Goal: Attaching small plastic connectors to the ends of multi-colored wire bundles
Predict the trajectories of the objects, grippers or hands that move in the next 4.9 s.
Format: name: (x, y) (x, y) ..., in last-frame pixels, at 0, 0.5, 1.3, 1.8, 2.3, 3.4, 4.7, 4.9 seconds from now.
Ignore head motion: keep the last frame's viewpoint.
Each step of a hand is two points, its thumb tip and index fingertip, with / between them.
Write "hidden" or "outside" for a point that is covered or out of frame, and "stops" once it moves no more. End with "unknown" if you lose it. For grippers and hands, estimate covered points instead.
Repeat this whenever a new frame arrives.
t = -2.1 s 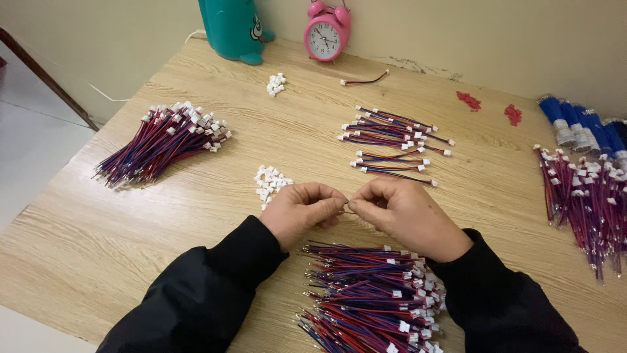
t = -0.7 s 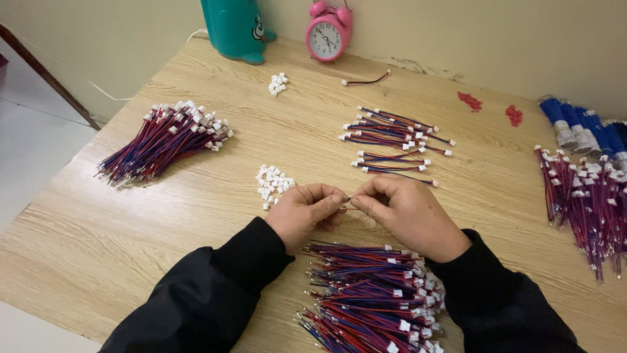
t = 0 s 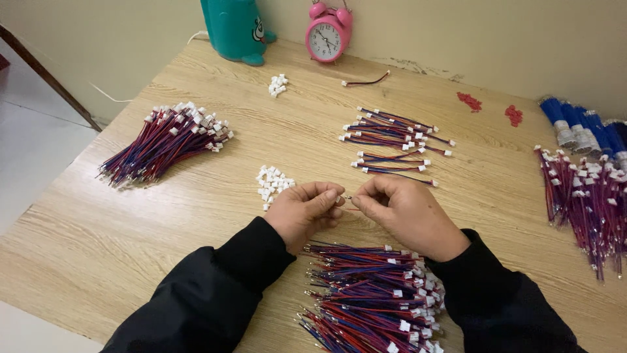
left hand: (336, 193)/(341, 191) (337, 196)/(341, 192) (339, 198)/(344, 195) (341, 203)/(344, 195) (342, 204)/(344, 192) (344, 202)/(349, 194) (356, 191)/(356, 190) (355, 191)/(356, 192)
right hand: (359, 200)/(358, 201) (357, 203)/(357, 205) (355, 204)/(357, 206) (356, 206)/(362, 205) (358, 204)/(361, 207) (356, 206)/(357, 207) (371, 193)/(368, 195) (368, 195)/(365, 194)

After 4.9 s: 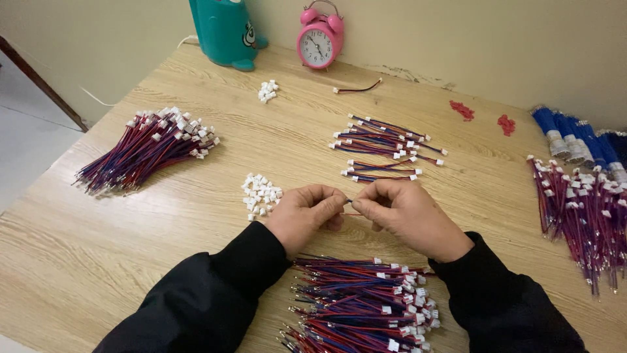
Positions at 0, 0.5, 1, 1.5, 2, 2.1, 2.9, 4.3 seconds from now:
left hand: (344, 200)/(346, 201) (338, 197)/(343, 201) (340, 202)/(344, 202) (339, 201)/(344, 201) (343, 204)/(344, 205) (340, 201)/(342, 203) (338, 199)/(341, 200) (332, 192)/(339, 192)

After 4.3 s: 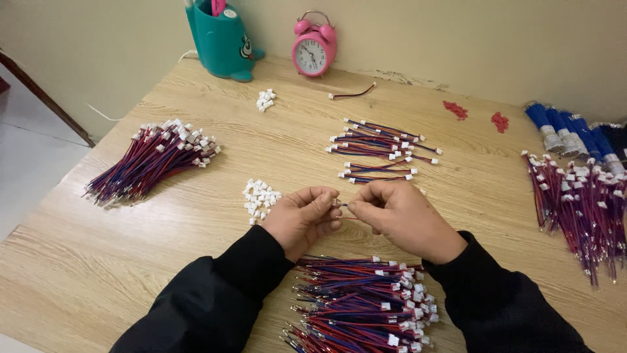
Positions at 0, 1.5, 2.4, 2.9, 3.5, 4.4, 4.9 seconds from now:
left hand: (330, 194)/(336, 194) (337, 206)/(341, 199) stops
right hand: (353, 209)/(354, 212) (354, 208)/(355, 211) (355, 208)/(355, 211) (353, 205)/(352, 210) (352, 208)/(349, 212) (352, 201)/(345, 204) (348, 203)/(344, 203)

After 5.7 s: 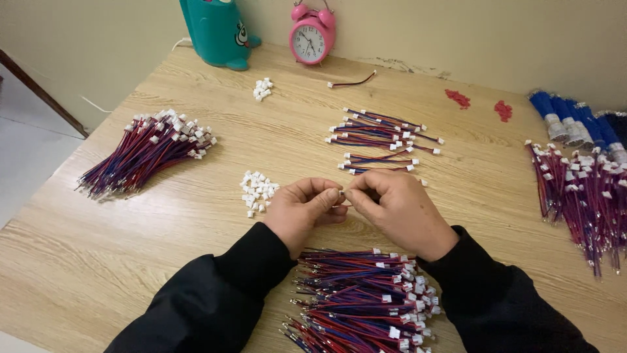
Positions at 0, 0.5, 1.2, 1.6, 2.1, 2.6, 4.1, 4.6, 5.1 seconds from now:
red and blue wire pair: (373, 198) (368, 191) (367, 192) (368, 193) (368, 194) (364, 174) (359, 172) stops
small white plastic connector: (340, 192) (334, 187) (332, 190) (334, 190) (336, 192) hidden (326, 171) stops
red and blue wire pair: hidden hidden hidden hidden hidden hidden (375, 209) (362, 207) (366, 200)
left hand: (336, 191)/(339, 188) (329, 185)/(333, 185) (329, 187)/(328, 177) (329, 189)/(329, 178) (332, 189)/(329, 177) (332, 177)/(328, 164) (331, 213)/(335, 211) (334, 210)/(336, 207) (334, 202)/(334, 196)
right hand: (348, 193)/(342, 192) (345, 196)/(341, 198) (352, 193)/(353, 197) (351, 190)/(353, 195) (342, 191)/(348, 196) (373, 213)/(369, 209) (412, 208)/(409, 204) (343, 210)/(342, 210) (351, 199)/(347, 200)

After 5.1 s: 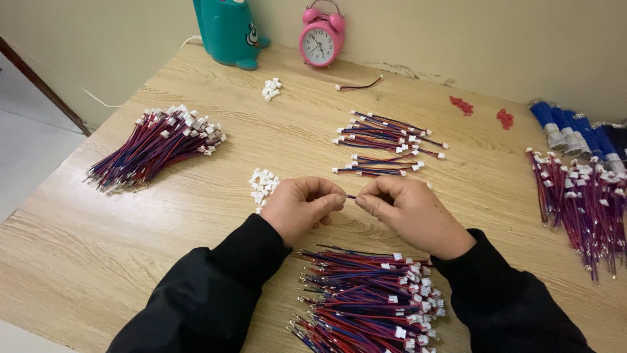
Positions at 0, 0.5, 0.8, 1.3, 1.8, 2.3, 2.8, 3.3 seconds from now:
small white plastic connector: hidden hidden hidden hidden hidden (296, 201) (339, 195) (340, 202)
left hand: (343, 201)/(342, 195) (341, 194)/(343, 193) (348, 197)/(349, 194) (282, 163)/(283, 163) (288, 203)/(284, 192) (297, 206)/(291, 192) (340, 201)/(341, 189) (340, 205)/(341, 193)
right hand: (360, 198)/(356, 199) (363, 190)/(358, 191) (362, 196)/(354, 190) (362, 196)/(365, 205) (361, 200)/(358, 201) (360, 203)/(354, 204) (359, 205)/(354, 205) (357, 209)/(355, 212)

